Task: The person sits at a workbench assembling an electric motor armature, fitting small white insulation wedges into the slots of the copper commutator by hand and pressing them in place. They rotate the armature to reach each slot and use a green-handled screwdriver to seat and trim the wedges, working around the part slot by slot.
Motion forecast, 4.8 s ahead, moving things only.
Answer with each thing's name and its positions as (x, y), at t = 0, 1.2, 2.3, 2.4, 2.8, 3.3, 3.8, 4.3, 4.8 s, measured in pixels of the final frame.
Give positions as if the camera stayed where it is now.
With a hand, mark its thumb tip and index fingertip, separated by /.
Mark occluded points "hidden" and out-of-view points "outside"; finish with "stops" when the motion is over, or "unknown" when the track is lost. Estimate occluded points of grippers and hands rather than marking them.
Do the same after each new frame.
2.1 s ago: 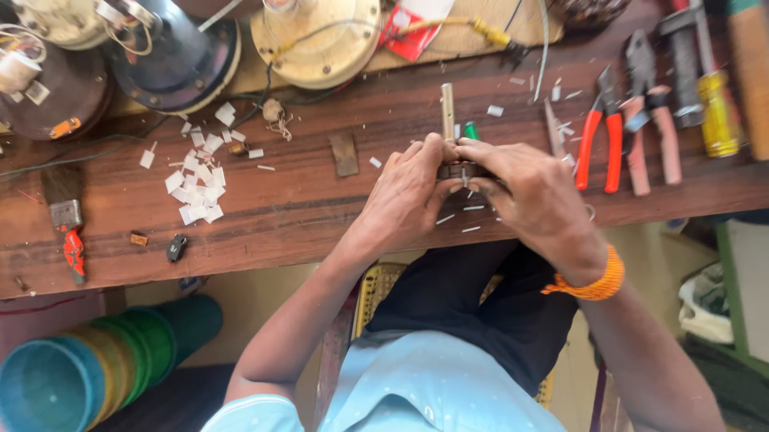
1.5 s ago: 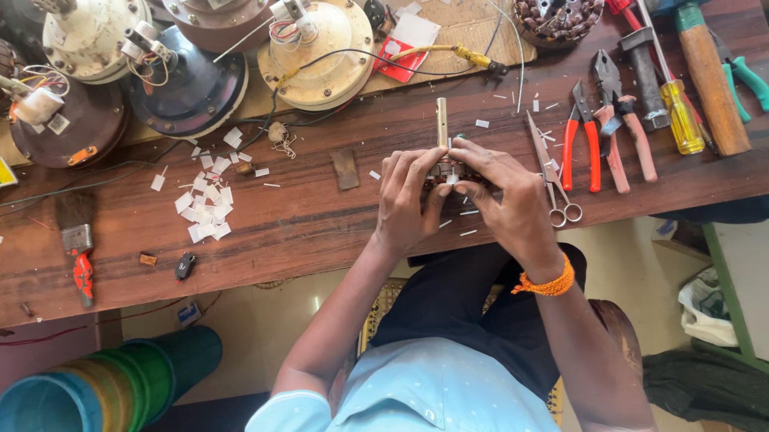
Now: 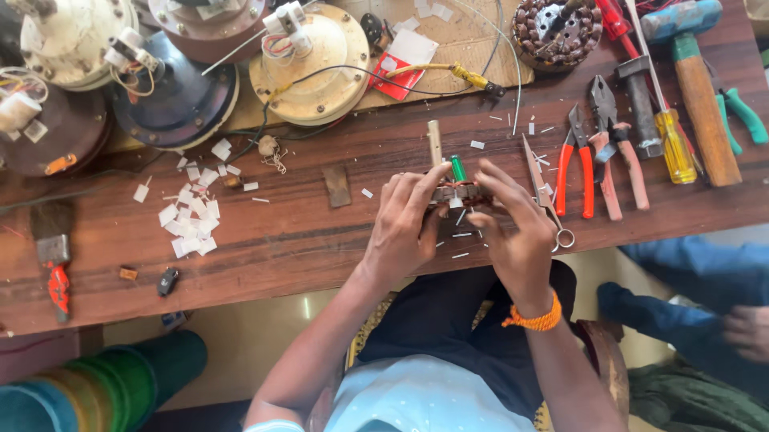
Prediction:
copper-wound motor armature with shaft: (449, 194) (458, 213) (443, 208) (450, 203) (455, 204) (435, 175) (434, 172) (432, 163) (432, 160)
small white insulation wedge: (455, 203) (481, 236) (487, 252) (483, 247) (511, 258) (484, 194) (452, 190) (451, 184) (449, 184)
left hand: (441, 209)/(443, 163) (444, 235)/(456, 202) (433, 209)/(465, 177) (452, 230)/(463, 183) (453, 223)/(462, 174) (437, 188)/(442, 135) (445, 189)/(448, 141) (444, 175)/(439, 136) (447, 171)/(447, 136)
right hand: (473, 208)/(483, 177) (491, 244)/(490, 250) (489, 251)/(492, 249) (484, 244)/(488, 241) (511, 255)/(514, 252) (484, 194)/(491, 193) (460, 184)/(459, 188) (455, 180)/(464, 177) (451, 180)/(461, 179)

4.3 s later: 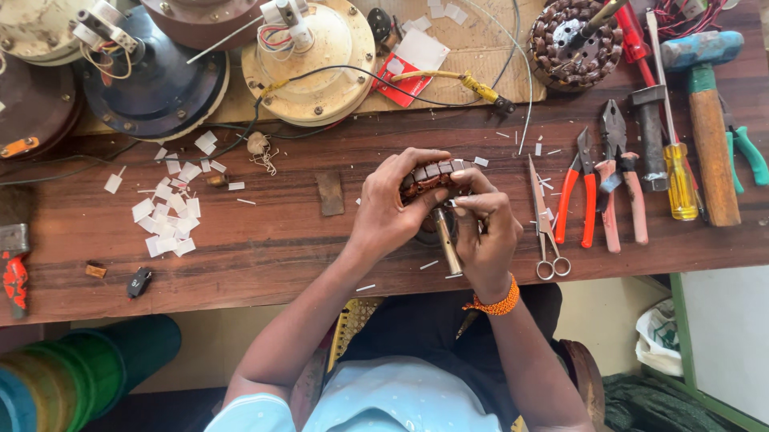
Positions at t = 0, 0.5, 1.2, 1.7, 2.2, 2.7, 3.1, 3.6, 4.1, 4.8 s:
copper-wound motor armature with shaft: (434, 180) (433, 176) (435, 180) (434, 183) (432, 193) (437, 187) (439, 201) (447, 198) stops
small white insulation wedge: (452, 204) (449, 203) (435, 205) (428, 209) (426, 216) (435, 213) (468, 199) (464, 208) (462, 202) (456, 209)
left hand: (445, 194)/(444, 154) (448, 190)/(452, 153) (417, 188)/(429, 171) (416, 194)/(431, 180) (428, 194)/(427, 161) (437, 193)/(444, 165) (443, 214)/(449, 181) (450, 210)/(450, 176) stops
right hand: (456, 200)/(466, 198) (451, 199)/(462, 199) (433, 199)/(447, 201) (428, 205)/(442, 207) (427, 211)/(441, 214) (433, 209)/(448, 211) (474, 199)/(489, 199) (476, 205)/(473, 203) (472, 209)/(473, 199) (471, 224)/(457, 205)

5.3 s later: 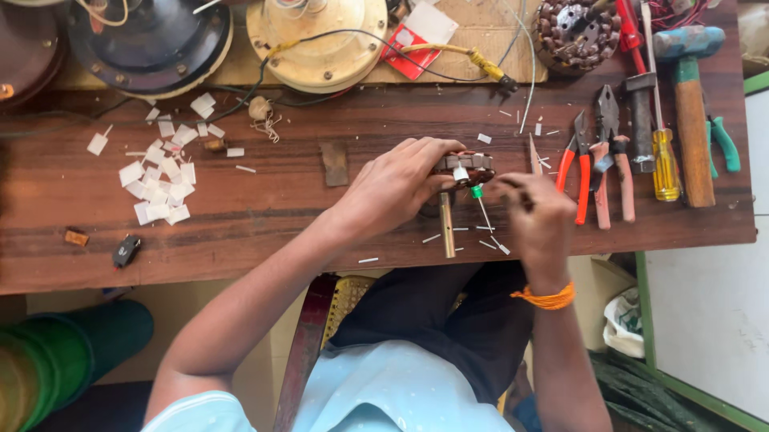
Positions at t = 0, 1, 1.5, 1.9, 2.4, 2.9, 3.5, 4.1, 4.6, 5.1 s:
copper-wound motor armature with shaft: (452, 170) (456, 197) (455, 203) (455, 203) (466, 200) (451, 197) (458, 194) stops
green-handled screwdriver: (476, 191) (563, 277) (535, 309) (525, 310) (532, 304) (509, 306) (516, 289) (595, 315) (548, 245) (526, 224)
small white insulation wedge: (460, 174) (477, 230) (479, 242) (480, 241) (496, 236) (473, 234) (487, 231) (482, 231) stops
left hand: (454, 187)/(461, 145) (485, 231)/(471, 196) (486, 244)/(475, 207) (486, 243)/(475, 206) (476, 244)/(482, 205) (475, 248)/(477, 207) (488, 237)/(488, 202) (476, 230)/(481, 201) (467, 239)/(476, 202) (466, 237)/(465, 200)
right hand: (494, 188)/(502, 173) (515, 246)/(560, 252) (501, 272)/(545, 275) (493, 264)/(522, 272) (501, 253)/(527, 267) (478, 255)/(506, 268) (486, 239)/(511, 248) (530, 257)/(558, 270) (522, 246)/(526, 235) (489, 227)/(489, 191)

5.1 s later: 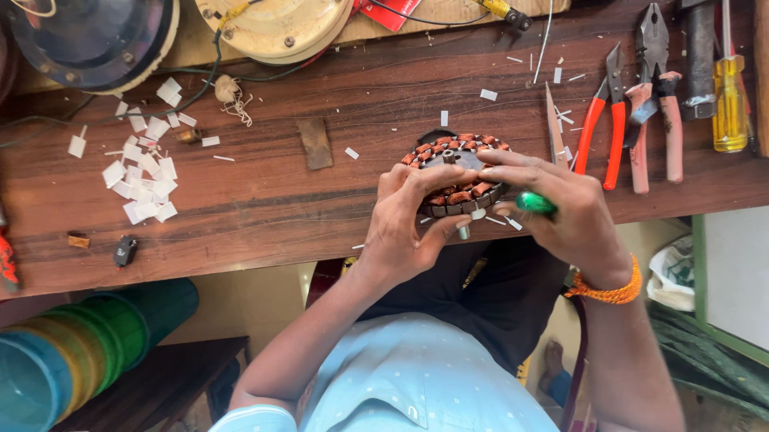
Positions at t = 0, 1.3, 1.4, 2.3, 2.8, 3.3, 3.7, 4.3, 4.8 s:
green-handled screwdriver: (533, 203) (529, 221) (525, 228) (545, 251) (546, 233) (543, 124) (543, 124) (543, 124) (600, 143)
left hand: (464, 219)/(459, 179) (460, 227)/(464, 185) (467, 228)/(465, 181) (482, 227)/(473, 175) (479, 222)/(478, 172) (466, 217)/(459, 183) (463, 217)/(455, 183) (460, 220)/(465, 173) (469, 223)/(468, 170)
right hand: (491, 205)/(489, 164) (480, 221)/(487, 171) (477, 216)/(486, 175) (501, 234)/(509, 194) (516, 211)/(525, 206) (488, 212)/(485, 160) (485, 212)/(466, 163) (560, 165)/(524, 155) (587, 156)/(583, 126)

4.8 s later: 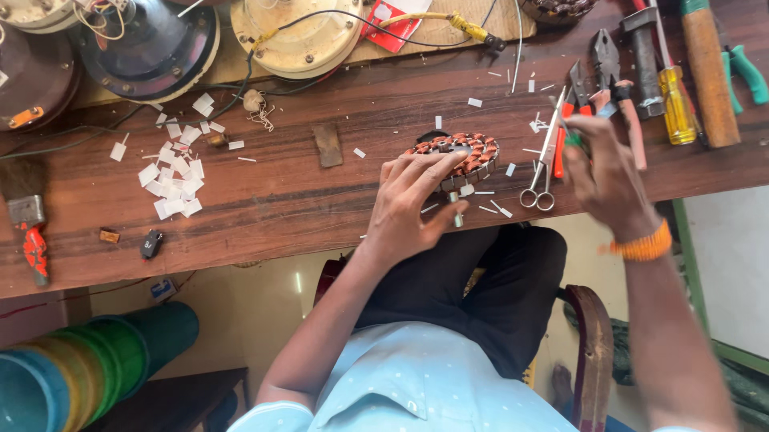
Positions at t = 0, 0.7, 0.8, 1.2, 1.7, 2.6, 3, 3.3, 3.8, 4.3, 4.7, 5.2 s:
green-handled screwdriver: (572, 137) (495, 232) (494, 228) (484, 221) (491, 224) (517, 242) (554, 229) (542, 208) (511, 187) (501, 194) (506, 190) (489, 188)
left hand: (464, 204)/(460, 153) (471, 199)/(465, 156) (471, 198)/(465, 157) (470, 197)/(466, 158) (473, 198)/(470, 157) (474, 187)/(470, 158) (473, 186)/(468, 159) (474, 211)/(451, 159) (468, 198)/(455, 164) (468, 193)/(452, 158) (471, 200)/(452, 159) (461, 201)/(448, 165)
right hand: (562, 149)/(556, 124) (481, 226)/(490, 201) (482, 226)/(490, 201) (478, 224)/(484, 199) (481, 218)/(486, 192) (502, 232)/(505, 209) (575, 223)/(554, 199) (503, 197)/(521, 183) (471, 198)/(473, 160) (470, 194)/(469, 161) (472, 187)/(469, 158) (480, 195)/(463, 155)

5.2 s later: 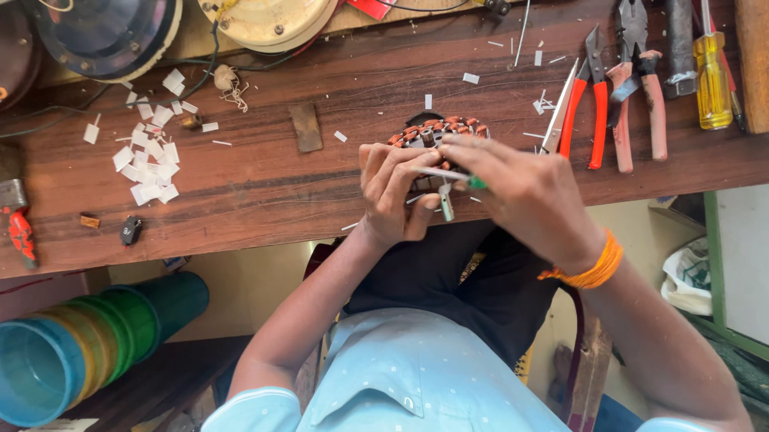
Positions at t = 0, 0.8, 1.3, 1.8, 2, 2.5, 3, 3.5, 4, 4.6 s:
copper-wound motor armature with shaft: (437, 149) (445, 153) (445, 152) (447, 149) (449, 150) (449, 149) (408, 101) (418, 128) (415, 145) (407, 144)
green-handled screwdriver: (477, 181) (501, 189) (504, 186) (528, 187) (545, 191) (549, 154) (450, 169) (524, 165) (505, 89) (505, 89)
small white insulation wedge: (445, 188) (459, 184) (460, 184) (463, 181) (460, 182) (462, 182) (373, 89) (389, 103) (405, 118) (404, 126)
left hand: (444, 196)/(433, 154) (456, 191)/(440, 152) (460, 187)/(441, 156) (448, 189)/(439, 153) (454, 194)/(449, 156) (441, 188)/(459, 132) (383, 128)/(350, 82) (405, 142)/(404, 80) (407, 159)/(412, 90) (411, 164)/(390, 96)
right hand: (468, 188)/(448, 145) (464, 188)/(461, 141) (464, 188)/(461, 142) (483, 174)/(497, 133) (507, 171)/(509, 159) (530, 153)/(516, 119) (451, 171)/(445, 131) (514, 163)/(509, 149) (452, 174)/(466, 141) (444, 163)/(436, 142)

